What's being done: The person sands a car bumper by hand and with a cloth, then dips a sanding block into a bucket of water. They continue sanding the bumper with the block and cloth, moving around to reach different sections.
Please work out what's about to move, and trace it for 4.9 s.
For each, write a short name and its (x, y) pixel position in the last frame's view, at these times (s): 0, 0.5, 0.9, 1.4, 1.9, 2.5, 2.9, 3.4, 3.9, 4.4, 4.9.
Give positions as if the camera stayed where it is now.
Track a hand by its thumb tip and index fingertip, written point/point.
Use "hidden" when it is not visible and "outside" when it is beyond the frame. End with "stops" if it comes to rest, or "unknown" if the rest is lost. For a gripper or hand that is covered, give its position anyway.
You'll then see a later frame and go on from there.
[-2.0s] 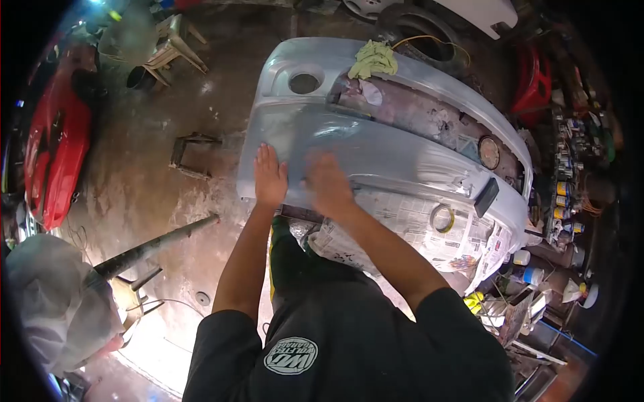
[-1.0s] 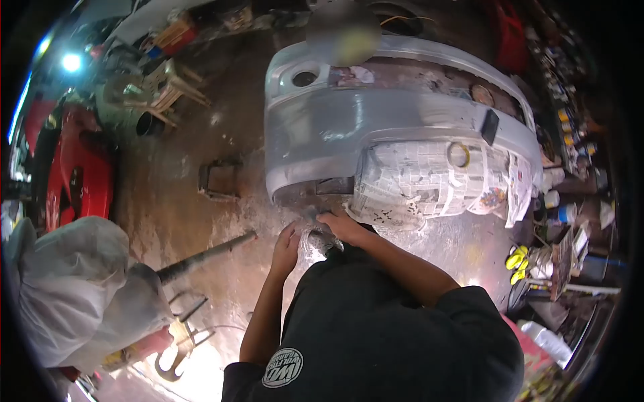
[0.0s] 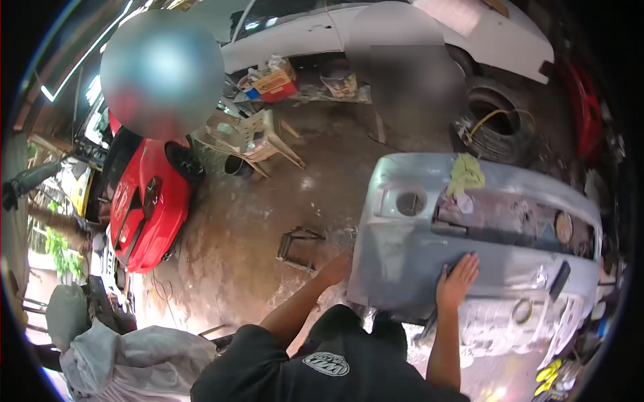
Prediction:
green cloth: (465, 175) (465, 175) (472, 181) (428, 242) (440, 285) stops
dark sandpaper sheet: (450, 266) (450, 259) (464, 256) (376, 273) hidden hidden hidden hidden hidden hidden hidden
left hand: (352, 268)/(350, 259) (357, 204)/(353, 190) (459, 192)/(481, 171) (426, 248)/(434, 244) (428, 291)/(442, 295) stops
right hand: (448, 266)/(470, 254) (454, 257)/(477, 254) (458, 251)/(479, 257) (368, 267)/(386, 276) (388, 279)/(400, 296) (418, 298)/(419, 318) (421, 302)/(422, 316) (399, 306)/(402, 316) (382, 306)/(388, 310) (393, 309)/(398, 316) (400, 294)/(404, 310)

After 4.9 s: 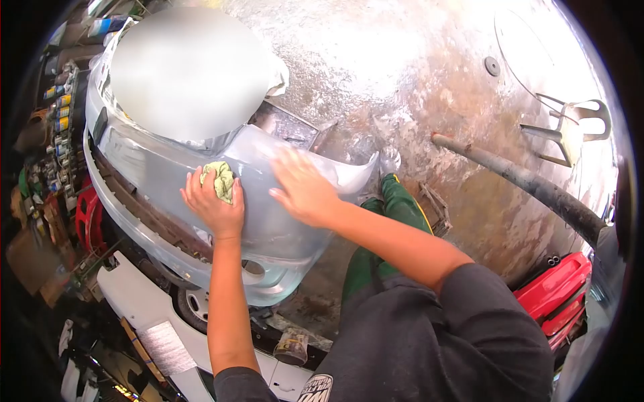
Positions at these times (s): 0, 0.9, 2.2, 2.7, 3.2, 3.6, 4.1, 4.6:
green cloth: (219, 180) (180, 182) (182, 185) (184, 187) (181, 182) stops
left hand: (236, 181)/(212, 170) (190, 182)/(170, 174) stops
right hand: (270, 195)/(273, 161) (257, 204)/(246, 169) (291, 228)/(288, 192) (294, 231)/(290, 198) (281, 218)/(279, 185) (240, 183)/(229, 152) (242, 182)/(225, 155) (228, 180)/(219, 161)

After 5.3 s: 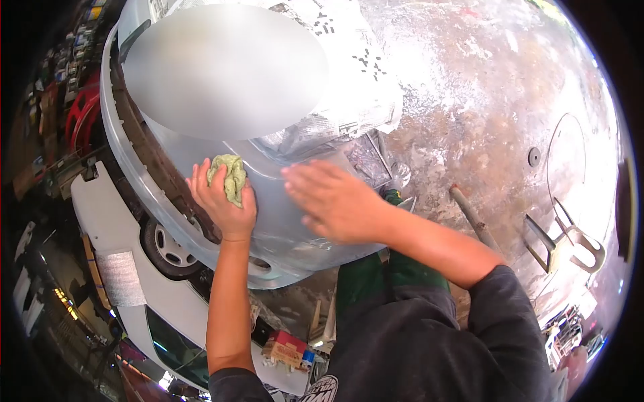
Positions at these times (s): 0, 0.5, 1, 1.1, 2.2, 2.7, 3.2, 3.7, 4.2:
dark sandpaper sheet: hidden hidden hidden hidden (362, 186) (350, 189) (358, 185) (300, 158) (285, 166)
right hand: (313, 218)/(295, 181) (318, 213)/(296, 177) (357, 207)/(333, 166) (343, 201)/(319, 166) (370, 171)/(342, 157) (353, 166)/(328, 156) (363, 165)/(338, 153) (327, 186)/(311, 161) (293, 185)/(297, 175)

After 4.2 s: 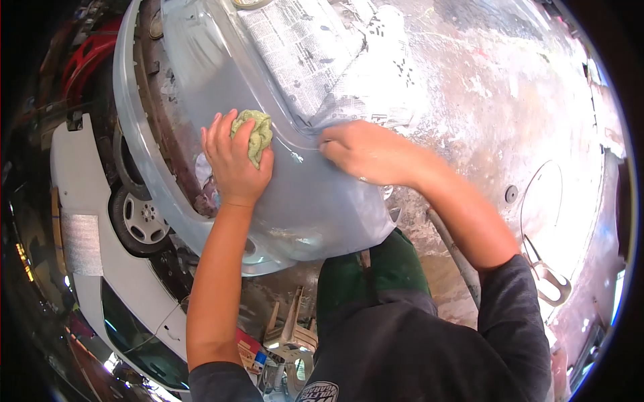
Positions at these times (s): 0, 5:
left hand: (264, 144)/(250, 119) (271, 141)/(264, 117)
right hand: (331, 151)/(327, 147) (282, 244)/(320, 224)

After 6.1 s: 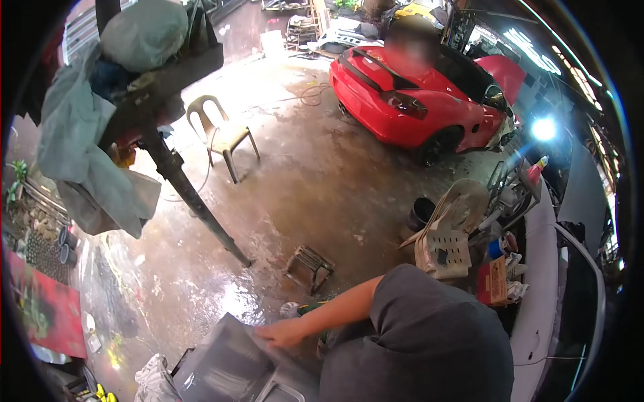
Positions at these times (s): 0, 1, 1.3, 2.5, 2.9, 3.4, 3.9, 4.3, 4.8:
dark sandpaper sheet: hidden (251, 362) (252, 367) (239, 382) (255, 379) (249, 391) (243, 398) outside outside
left hand: (199, 401)/outside (264, 381)/(247, 387) (263, 378)/(253, 380) (229, 372)/(239, 389) (239, 367)/(252, 383) (241, 380)/(247, 396) (237, 389)/outside (236, 397)/outside (244, 399)/outside
right hand: (268, 347)/(258, 333) (260, 373)/(247, 360) (263, 366)/(246, 367) outside stops

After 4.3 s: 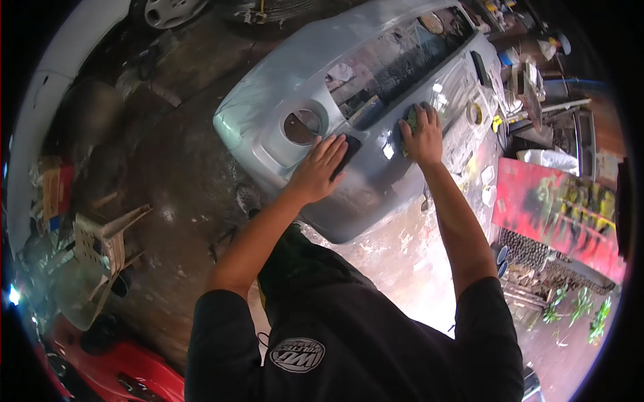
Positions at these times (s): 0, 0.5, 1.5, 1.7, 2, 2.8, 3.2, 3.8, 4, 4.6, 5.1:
dark sandpaper sheet: (346, 154) (346, 151) (329, 98) (351, 131) (343, 126) (343, 154) (296, 171) (319, 121) (319, 121) (316, 123) (328, 112)
left hand: (345, 172)/(351, 146) (335, 167)/(346, 143) (327, 113)/(324, 85) (348, 143)/(343, 114) (343, 138)/(338, 111) (353, 167)/(335, 137) (300, 173)/(293, 160) (333, 127)/(307, 110) (332, 128)/(308, 110) (332, 129)/(309, 111) (340, 122)/(317, 102)

